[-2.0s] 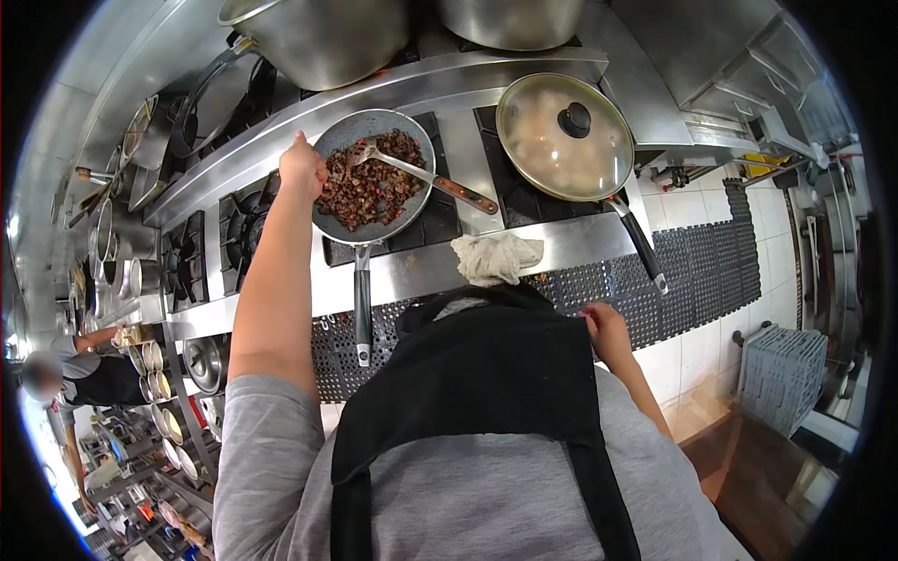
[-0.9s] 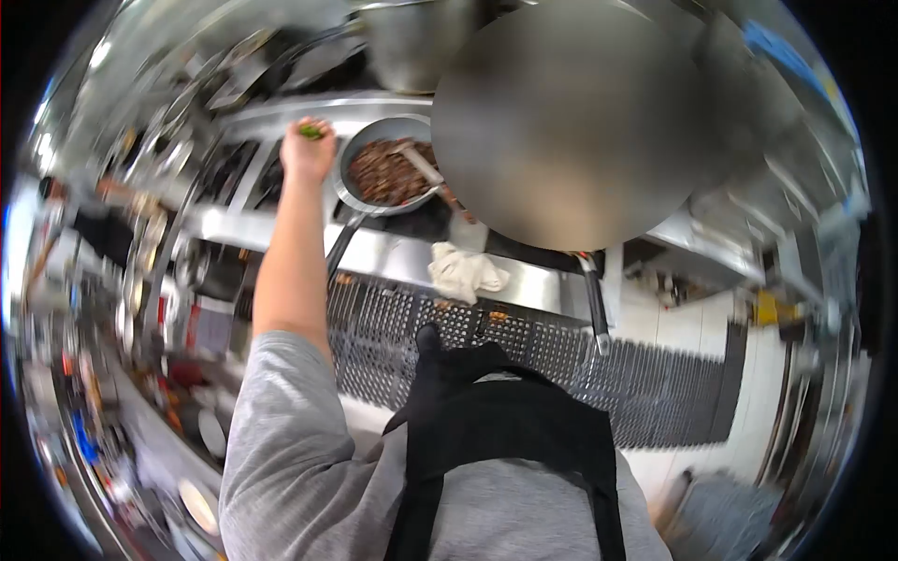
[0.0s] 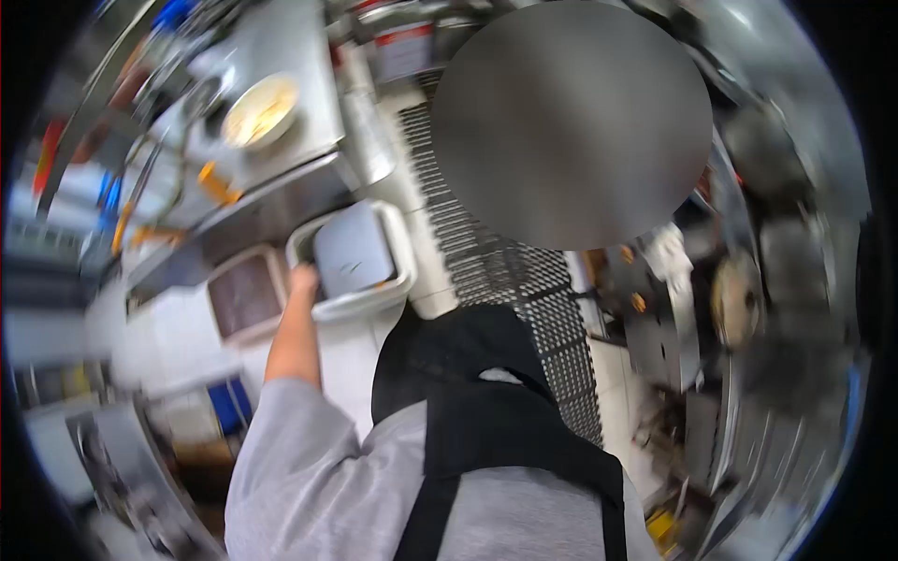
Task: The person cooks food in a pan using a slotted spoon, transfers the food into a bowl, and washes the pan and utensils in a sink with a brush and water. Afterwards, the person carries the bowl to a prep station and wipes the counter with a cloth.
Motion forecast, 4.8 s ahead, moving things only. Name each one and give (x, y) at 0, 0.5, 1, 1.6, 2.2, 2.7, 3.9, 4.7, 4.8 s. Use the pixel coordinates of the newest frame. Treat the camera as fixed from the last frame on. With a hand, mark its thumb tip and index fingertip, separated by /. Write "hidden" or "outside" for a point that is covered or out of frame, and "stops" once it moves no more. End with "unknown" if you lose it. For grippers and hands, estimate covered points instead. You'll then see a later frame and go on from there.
chrome faucet handle: hidden hidden hidden (762, 523) (756, 496) (757, 489) (757, 489) hidden hidden
left hand: (319, 264)/(313, 262) (423, 325)/(413, 315) (675, 467)/(671, 472) (723, 514)/(724, 511) (741, 515)/(739, 514) (751, 518)/(749, 513) (618, 557)/(615, 558) outside outside
right hand: (600, 450)/(599, 455) (519, 505)/(514, 508) (653, 550)/(646, 550) outside (753, 493)/(757, 493) (750, 520)/(751, 512) (709, 517)/(708, 516) (660, 478)/(657, 478) (657, 469)/(654, 467)

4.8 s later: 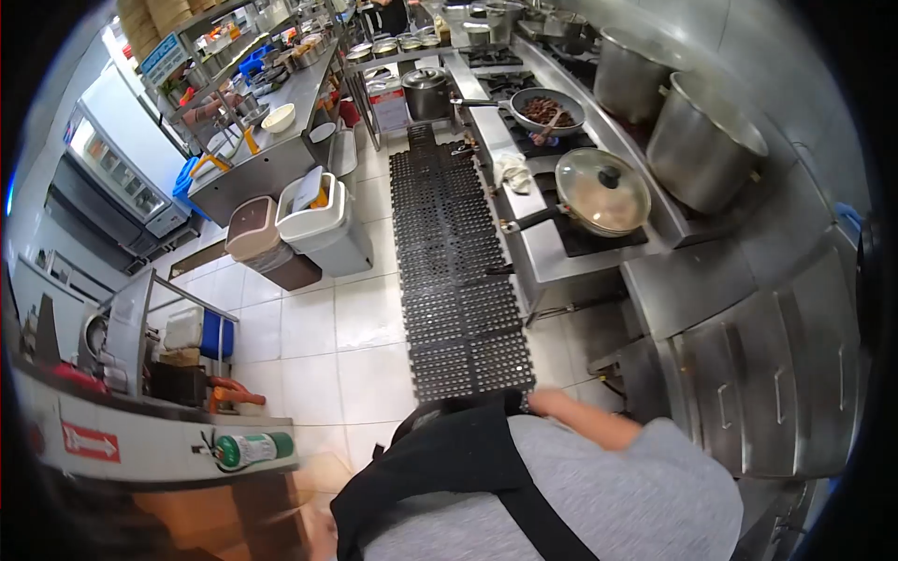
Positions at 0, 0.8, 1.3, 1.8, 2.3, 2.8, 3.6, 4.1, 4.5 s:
slotted spoon with wooden handle: (551, 122) (536, 106) (556, 107) (520, 102) (540, 105) (527, 96) (533, 99) (518, 96) (526, 105)
left hand: (322, 491)/(314, 482) (314, 152)/(314, 151) (453, 98)/(454, 95) (472, 107)/(473, 112) stops
right hand: (536, 408)/(534, 407) (524, 133)/(537, 127) (554, 118)/(564, 116) (516, 108)/(527, 106) (535, 117)/(539, 121) (523, 111)/(526, 117) (525, 111)/(529, 120) (511, 109)/(514, 115) (520, 115)/(530, 118)

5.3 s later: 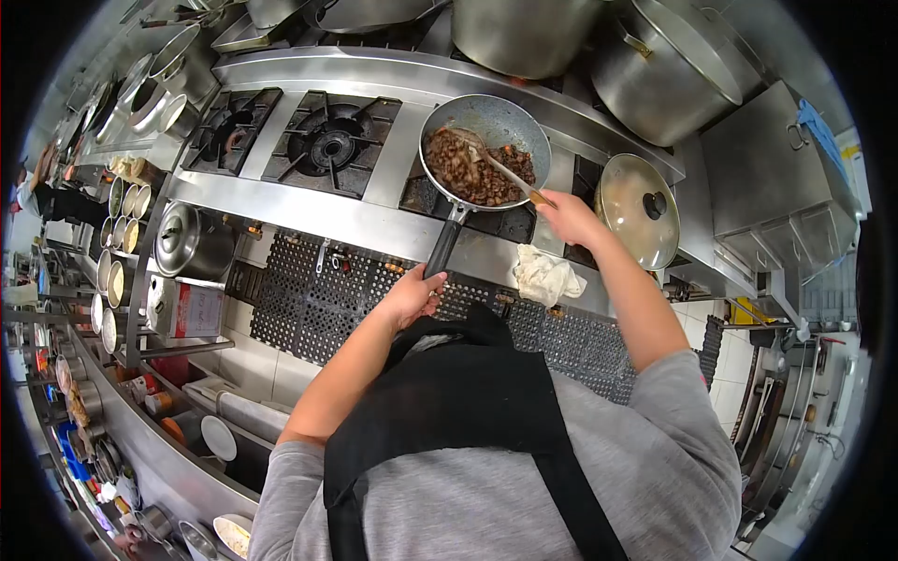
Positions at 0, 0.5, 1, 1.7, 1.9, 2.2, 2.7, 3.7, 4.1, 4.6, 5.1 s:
slotted spoon with wooden handle: (505, 171) (555, 163) (510, 191) (534, 198) (547, 165) (540, 189) (503, 183) (519, 168) (544, 150) (521, 168) (556, 138)
right hand: (541, 209)/(538, 201) (567, 207)/(573, 202) (546, 231)/(549, 219) (581, 229)/(576, 209) (585, 203)/(585, 188) (557, 218)/(560, 227) (535, 224)/(539, 211) (568, 196)/(563, 187) (590, 195)/(590, 175) (570, 197)/(563, 183) (591, 182)/(594, 163)

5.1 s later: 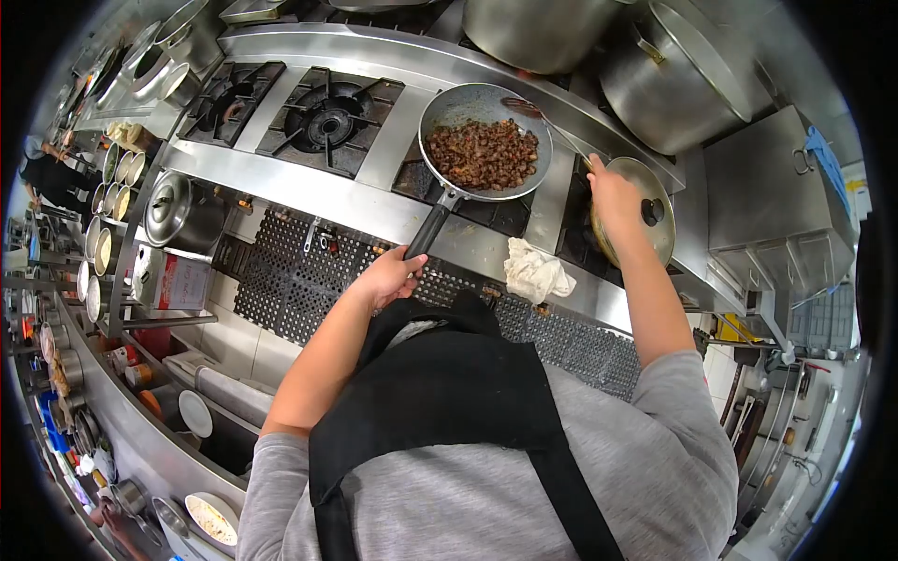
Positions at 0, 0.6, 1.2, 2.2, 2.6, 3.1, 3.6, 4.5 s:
slotted spoon with wooden handle: (558, 133) (511, 178) (549, 167) (511, 183) (534, 148) (559, 149) (507, 179) (533, 180)
white cloth: (537, 271) (537, 271) (537, 271) (537, 271) (537, 271) (537, 271) (537, 271) (391, 210)
left hand: (426, 257)/(423, 260) (428, 258)/(424, 262) (428, 258)/(424, 262) (427, 259)/(424, 261) (425, 255)/(421, 259) (424, 257)/(420, 259) (375, 246)/(395, 257) (393, 230)/(393, 207)
right hand: (590, 180)/(595, 162) (555, 234)/(556, 212) (582, 219)/(587, 200) (543, 223)/(546, 206) (565, 195)/(571, 178) (582, 195)/(583, 184) (553, 232)/(558, 214) (567, 226)/(572, 215)

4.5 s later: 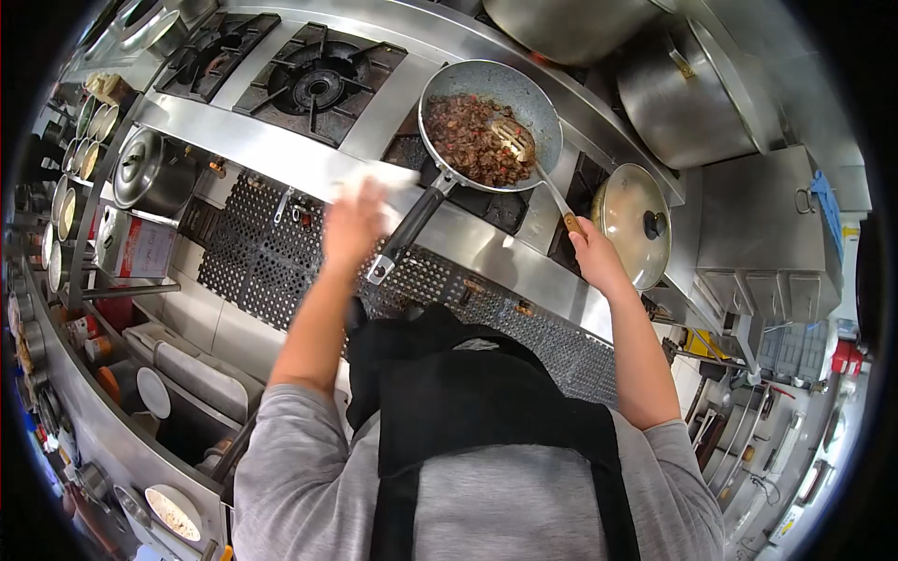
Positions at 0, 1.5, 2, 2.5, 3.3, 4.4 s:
slotted spoon with wooden handle: (543, 175) (531, 164) (555, 158) (505, 155) (519, 162) (498, 177)
white cloth: (376, 188) (491, 251) stops
left hand: (377, 212)/(380, 186) (416, 245)/(396, 206) stops
right hand: (574, 232)/(578, 219) (572, 217)/(570, 195) (564, 204)/(571, 189) (537, 204)/(539, 187) (542, 222)/(543, 216) (533, 240)/(542, 217)

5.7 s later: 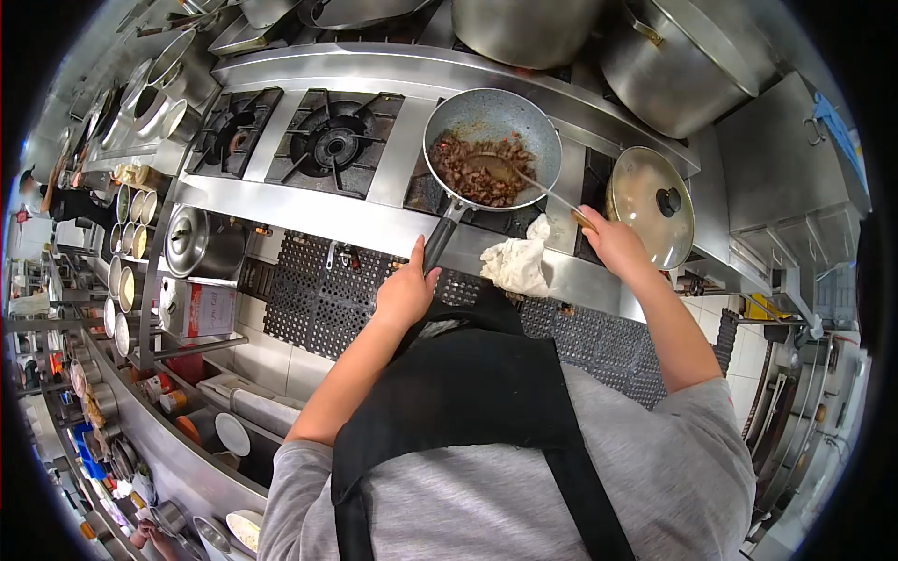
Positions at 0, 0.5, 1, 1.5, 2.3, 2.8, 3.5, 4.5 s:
slotted spoon with wooden handle: (535, 185) (530, 163) (520, 189) (551, 171) (564, 161) (527, 208) (552, 158) (533, 166)
left hand: (437, 272)/(415, 237) (436, 272)/(414, 239) (435, 272)/(413, 240) (384, 270)/(387, 273) (411, 266)/(399, 266) (416, 261)/(422, 267) (421, 285)/(420, 293) (419, 285)/(417, 292)
right hand: (588, 231)/(584, 208) (564, 208)/(565, 193) (562, 236)/(559, 217) (586, 230)/(592, 210) (591, 216)/(601, 198) (570, 247)/(570, 222) (576, 204)/(578, 187) (568, 212)/(571, 194)

